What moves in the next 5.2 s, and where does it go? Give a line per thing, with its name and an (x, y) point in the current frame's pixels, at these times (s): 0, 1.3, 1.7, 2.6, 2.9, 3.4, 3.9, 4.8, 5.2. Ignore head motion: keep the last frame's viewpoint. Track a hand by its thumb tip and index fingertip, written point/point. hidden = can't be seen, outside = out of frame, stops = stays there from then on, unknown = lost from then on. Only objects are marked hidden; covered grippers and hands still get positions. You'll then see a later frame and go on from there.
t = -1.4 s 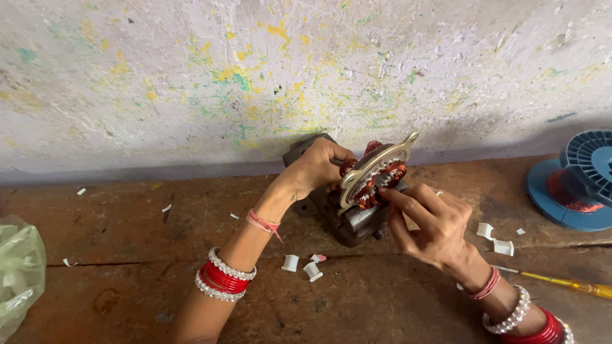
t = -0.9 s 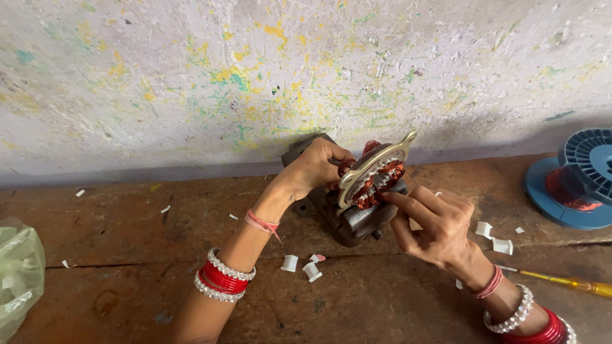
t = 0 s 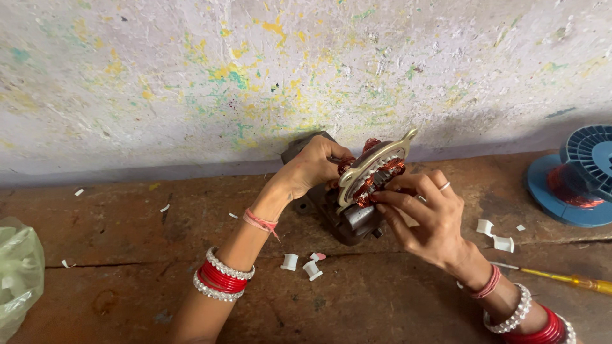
left hand: (353, 177)/(360, 173) (354, 176)/(356, 175) (351, 177)/(360, 167) (360, 169)/(359, 164) (354, 171)/(356, 163) (348, 176)/(351, 173) (345, 176)/(351, 184) (337, 162)/(332, 196) (344, 161)/(356, 182)
right hand: (381, 201)/(380, 193) (388, 202)/(373, 197) (386, 206)/(376, 200) (378, 208)/(379, 171) stops

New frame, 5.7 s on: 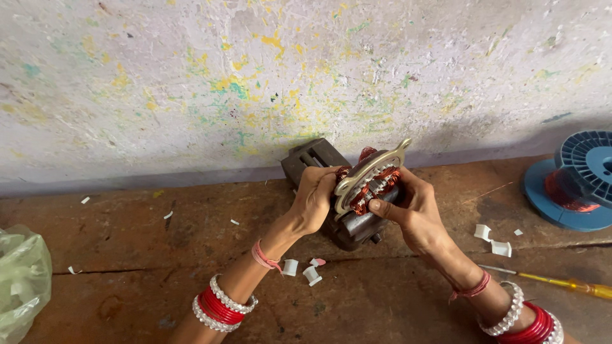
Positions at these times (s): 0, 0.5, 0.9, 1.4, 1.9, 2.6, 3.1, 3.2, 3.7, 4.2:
left hand: (336, 171)/(346, 197) (324, 165)/(340, 176) (331, 171)/(328, 189) (329, 173)/(319, 199) (333, 178)/(321, 202) (327, 208)/(344, 192) (335, 224)/(337, 192) (334, 220)/(332, 190) (337, 221)/(333, 199) (341, 220)/(322, 193)
right hand: (369, 206)/(371, 172) (388, 188)/(423, 156) (378, 203)/(370, 184) (373, 208)/(356, 185) (368, 208)/(366, 197) (376, 216)/(361, 196) (376, 213)/(371, 198) (380, 217)/(374, 201) (379, 216)/(371, 200) (371, 222)/(372, 206)

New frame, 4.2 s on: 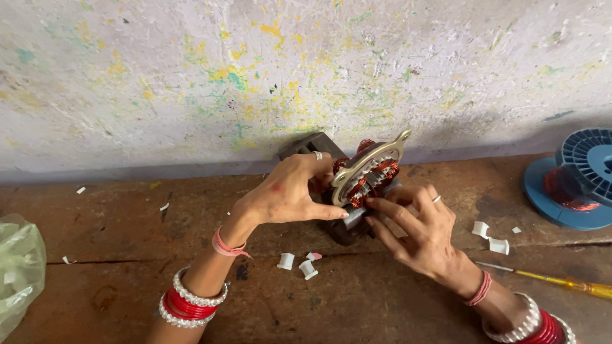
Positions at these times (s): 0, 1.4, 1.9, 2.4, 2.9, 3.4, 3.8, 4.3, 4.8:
blue spool of copper wire: (577, 179) (577, 179) (577, 179) (577, 179) (577, 179) (577, 179) (577, 179) (564, 184) (523, 163)
thin copper wire strand: (367, 203) (385, 204) (379, 216) (374, 218) (376, 218) (379, 217) (382, 217) (408, 248) (409, 251)
left hand: (342, 213)/(323, 185) (368, 212)/(356, 172) (367, 205)/(358, 172) (370, 208)/(360, 171) (367, 206)/(355, 179) (358, 222)/(347, 161) (391, 266)/(416, 227) (381, 257)/(385, 255) (401, 259)/(388, 259)
right hand: (373, 216)/(374, 200) (400, 230)/(392, 210) (392, 245)/(385, 231) (386, 245)/(377, 230) (385, 244)/(376, 227) (389, 247)/(380, 225) (407, 252)/(413, 236) (542, 153)/(597, 136) (536, 171)/(553, 119)

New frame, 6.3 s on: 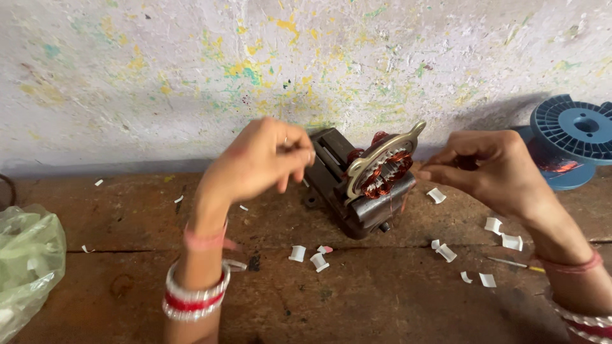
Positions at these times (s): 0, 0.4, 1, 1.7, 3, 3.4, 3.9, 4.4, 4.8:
thin copper wire strand: (411, 176) (395, 170) (378, 206) (382, 195) stops
left hand: (310, 157)/(306, 167) (371, 164)/(377, 162) (368, 175)/(382, 170) (375, 147)/(379, 153) (355, 155)/(364, 153) (350, 168)/(359, 164) (354, 166)/(367, 163) (357, 176)/(361, 172) (359, 175)/(367, 173)
right hand: (430, 171)/(432, 174) (397, 168)/(412, 171) (377, 218)/(386, 207) (388, 202)/(388, 195) (398, 200)/(383, 194) (385, 199)/(382, 195) (385, 197)/(388, 198) (382, 197)/(382, 189) (385, 199)/(382, 191)

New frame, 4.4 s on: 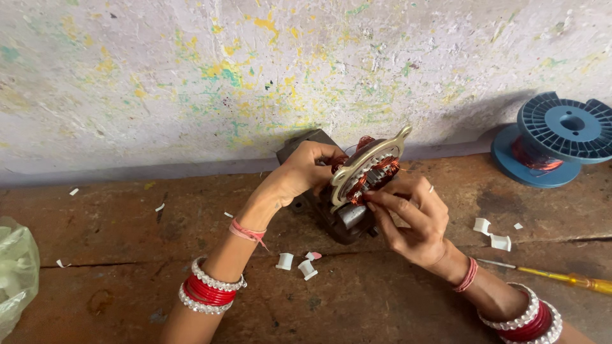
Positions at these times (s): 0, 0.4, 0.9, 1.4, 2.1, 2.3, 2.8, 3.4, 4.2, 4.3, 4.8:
left hand: (345, 177)/(350, 172) (348, 176)/(356, 173) (344, 180)/(352, 162) (340, 170)/(346, 157) (337, 153)/(339, 168) (345, 173)/(353, 164) (345, 179)/(352, 170) (351, 173)/(359, 165) (346, 175)/(355, 168) (346, 175)/(356, 166) (347, 176)/(353, 170)
right hand: (371, 200)/(372, 192) (375, 202)/(372, 194) (373, 200)/(371, 190) (372, 203)/(368, 191) (374, 203)/(370, 193) (380, 203)/(371, 193) (387, 209)/(374, 195) (372, 205)/(379, 186) (387, 205)/(375, 186) (389, 207)/(375, 187) (392, 208)/(378, 183)

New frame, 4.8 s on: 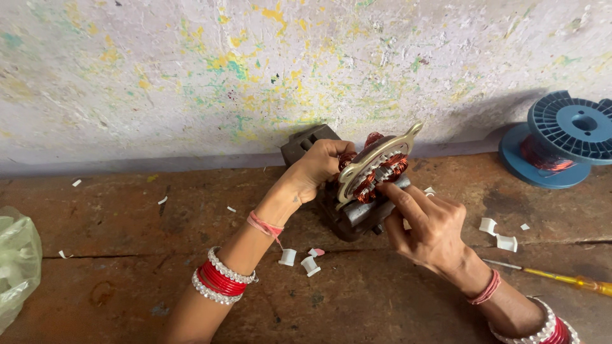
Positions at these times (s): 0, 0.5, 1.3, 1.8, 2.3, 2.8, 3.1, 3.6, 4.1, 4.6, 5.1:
left hand: (353, 173)/(359, 168) (354, 169)/(349, 169) (357, 173)/(357, 169) (355, 173)/(354, 167) (356, 174)/(352, 174) (356, 173)/(352, 175) (355, 172)/(357, 171) (357, 172)/(359, 170) (357, 175)/(356, 168) (362, 180)/(364, 170) (361, 174)/(373, 160)
right hand: (399, 207)/(385, 181) (387, 199)/(385, 187) (407, 200)/(384, 179) (390, 202)/(391, 186) (385, 200)/(381, 192) (382, 199)/(386, 188) (381, 198)/(384, 188) (396, 205)/(379, 191) (395, 202)/(380, 195) (399, 204)/(381, 195) (416, 220)/(386, 206)

